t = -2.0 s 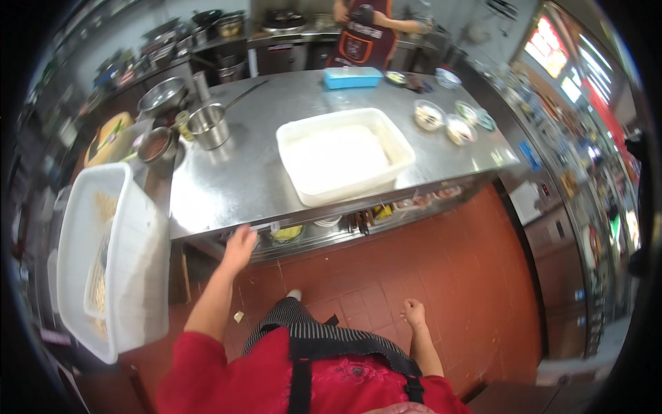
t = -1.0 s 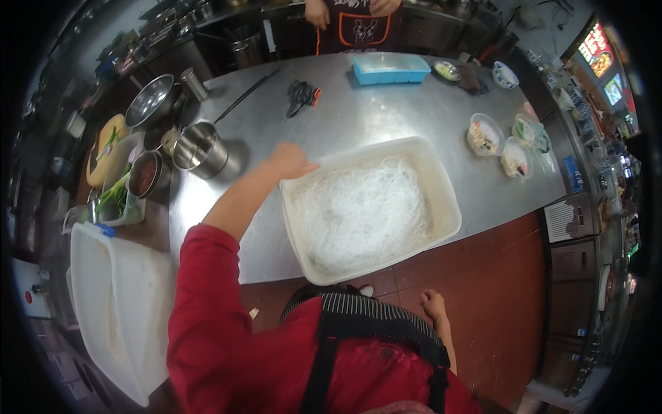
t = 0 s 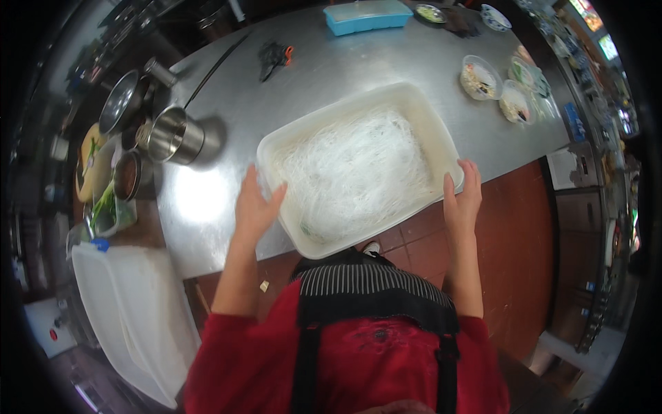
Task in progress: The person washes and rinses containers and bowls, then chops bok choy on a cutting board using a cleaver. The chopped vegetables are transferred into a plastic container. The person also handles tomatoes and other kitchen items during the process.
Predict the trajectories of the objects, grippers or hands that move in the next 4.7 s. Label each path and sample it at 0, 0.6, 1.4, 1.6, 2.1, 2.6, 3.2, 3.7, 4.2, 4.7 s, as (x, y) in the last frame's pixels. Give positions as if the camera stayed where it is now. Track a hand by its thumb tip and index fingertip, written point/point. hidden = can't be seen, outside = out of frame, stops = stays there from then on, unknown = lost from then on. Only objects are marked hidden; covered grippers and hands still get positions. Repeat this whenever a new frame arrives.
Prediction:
white plastic tub of noodles: (359, 171) (322, 140) (343, 101) (364, 87) stops
left hand: (284, 188)/(257, 163) (252, 189)/(237, 174) (346, 163)/(359, 168) (383, 208)/(383, 206) (444, 233)/(439, 229) (484, 228)/(476, 222) (550, 215)/(546, 207) (585, 236)/(582, 231) (599, 226)/(597, 224) (614, 229)/(616, 225)
right hand: (452, 178)/(461, 167) (412, 123)/(414, 116) (429, 193)/(426, 190) (449, 217)/(448, 214) (452, 261)/(451, 258) (523, 263)/(521, 262) (556, 273)/(553, 275) (583, 267)/(580, 266) (610, 251)/(607, 251) (608, 253)/(607, 251)

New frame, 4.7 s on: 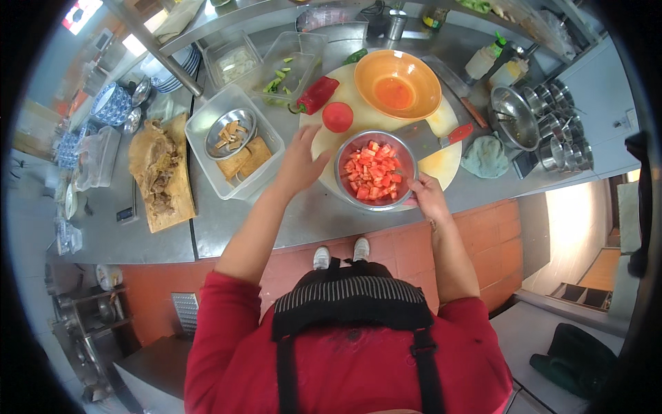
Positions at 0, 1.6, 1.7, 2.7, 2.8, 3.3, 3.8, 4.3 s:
steel bowl of diced tomatoes: (375, 171) (357, 152) stops
whole red tomato: (337, 116) (260, 280) (260, 296) (235, 390) (233, 396) (196, 404) (146, 371) (125, 292)
orange bowl: (397, 86) (399, 87) (405, 85) (167, 306) (166, 345) (173, 407) (165, 411) hidden
left hand: (327, 154)/(319, 128) (233, 269)/(269, 262) (235, 285)/(266, 275) (224, 388)/(231, 380) (224, 394)/(226, 386) (196, 408)/(197, 399) (148, 375)/(150, 365) (105, 284)/(103, 284)
right hand: (409, 179)/(401, 178) (436, 111)/(431, 112) (439, 105)/(432, 103) (182, 281)/(181, 273) (173, 319)/(171, 315) (171, 391)/(175, 392) (152, 373)/(149, 370) (123, 285)/(129, 292)

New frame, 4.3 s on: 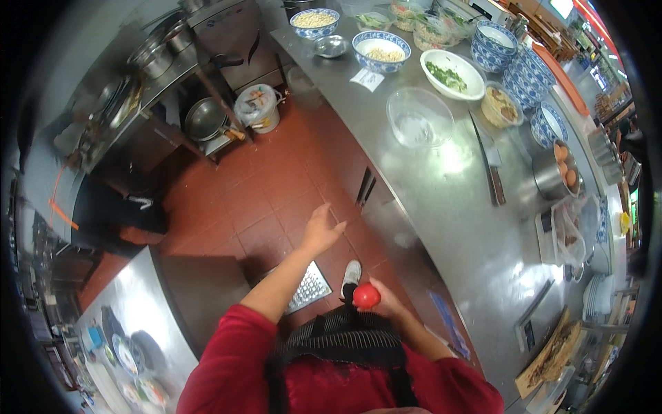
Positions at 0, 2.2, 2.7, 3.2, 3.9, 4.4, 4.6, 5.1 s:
stainless steel fridge door: (333, 145) hidden (265, 145) (333, 131) stops
right hand: (371, 279)/(358, 288) (373, 129)/(370, 129) (327, 249)/(332, 258) (372, 306)/(371, 307) (431, 391)/(426, 393) (490, 409)/(486, 409) outside (536, 404)/(533, 404)

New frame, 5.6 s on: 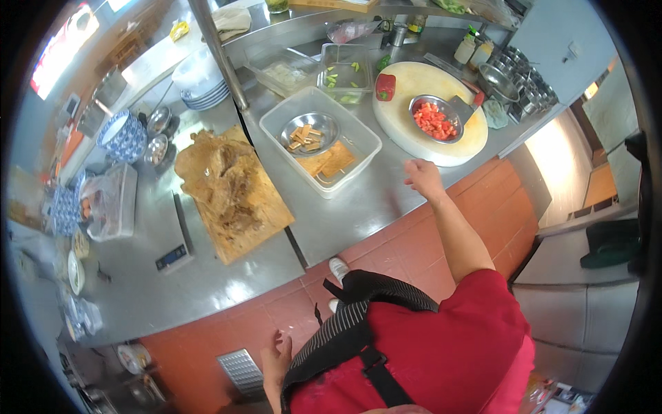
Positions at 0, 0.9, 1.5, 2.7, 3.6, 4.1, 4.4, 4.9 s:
steel bowl of diced tomatoes: (435, 119) (399, 122) (204, 330) (140, 379) (141, 369) (144, 372) (152, 370) (160, 354)
stainless steel fridge door: (136, 321) (136, 321) (136, 321) (136, 321) (139, 350) (132, 347) (140, 361) (138, 376)
left hand: (288, 338)/(277, 331) (350, 335)/(339, 337) (283, 402)/(277, 402) (160, 404)/(163, 405) (122, 340)/(117, 339) (128, 349)/(121, 351) (148, 389)/(141, 388) (147, 404)/(136, 407)
right hand: (407, 157)/(408, 164) (431, 128)/(426, 126) (214, 316)/(210, 313) (140, 369)/(142, 370) (151, 367)/(153, 363) (156, 370)/(158, 367) (160, 368)/(165, 366) (163, 351)/(165, 347)

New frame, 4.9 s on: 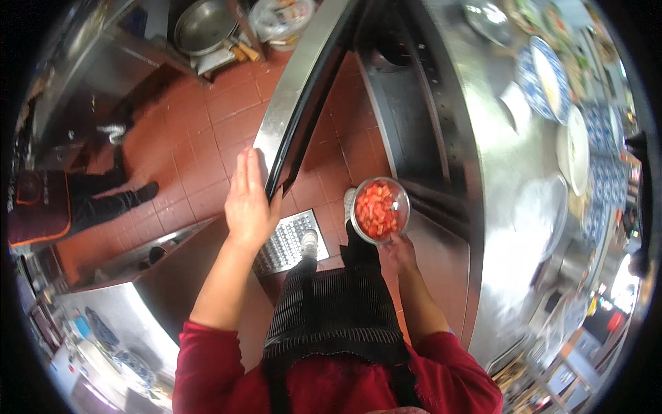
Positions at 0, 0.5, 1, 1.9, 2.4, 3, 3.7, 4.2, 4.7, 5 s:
steel bowl of diced tomatoes: (380, 210) (410, 161) (427, 175) hidden hidden hidden hidden hidden hidden hidden
orange bowl: (206, 378) (206, 378) (206, 378) (206, 378) (252, 378) (260, 393) outside outside outside outside
stainless steel fridge door: (305, 98) (294, 200) (337, 234) (398, 302) (398, 302) hidden hidden hidden hidden hidden
left hand: (274, 191)/(248, 149) (287, 299)/(245, 288) (321, 318)/(291, 304) (348, 375)/(344, 367) (348, 386)/(350, 377) outside/(308, 411) outside outside outside outside
right hand: (392, 232)/(391, 225) (409, 175)/(407, 168) (383, 216)/(383, 216) (344, 340)/(351, 339) (283, 410)/(278, 400) outside outside outside (182, 396)/(181, 392) (167, 388)/(166, 384)

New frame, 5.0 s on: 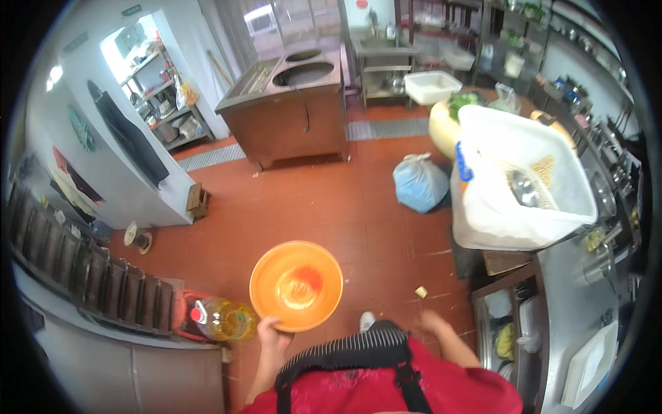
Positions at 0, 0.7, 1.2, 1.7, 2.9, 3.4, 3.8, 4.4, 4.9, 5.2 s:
orange bowl: (296, 286) (302, 147) (347, 84) (366, 63) (376, 60) (386, 58) (394, 57) (387, 60) (387, 55) (381, 56)
metal faucet handle: hidden hidden hidden (377, 19) (384, 31) (385, 41) stops
left hand: (275, 314)/(280, 293) (288, 134)/(293, 131) (343, 65)/(346, 66) (359, 49)/(361, 51) (374, 45)/(367, 49) (377, 46)/(379, 51) (384, 50)/(388, 53) (376, 45)/(373, 50) (376, 50)/(372, 55) (380, 48)/(378, 52)
right hand: (411, 322)/(416, 318) (373, 155)/(376, 158) (390, 81)/(391, 85) (405, 65)/(406, 67) (383, 34)/(383, 33) (390, 43)/(391, 44) (400, 51)/(400, 53) (392, 53)/(390, 57) (394, 46)/(394, 46) (391, 48)/(389, 49)

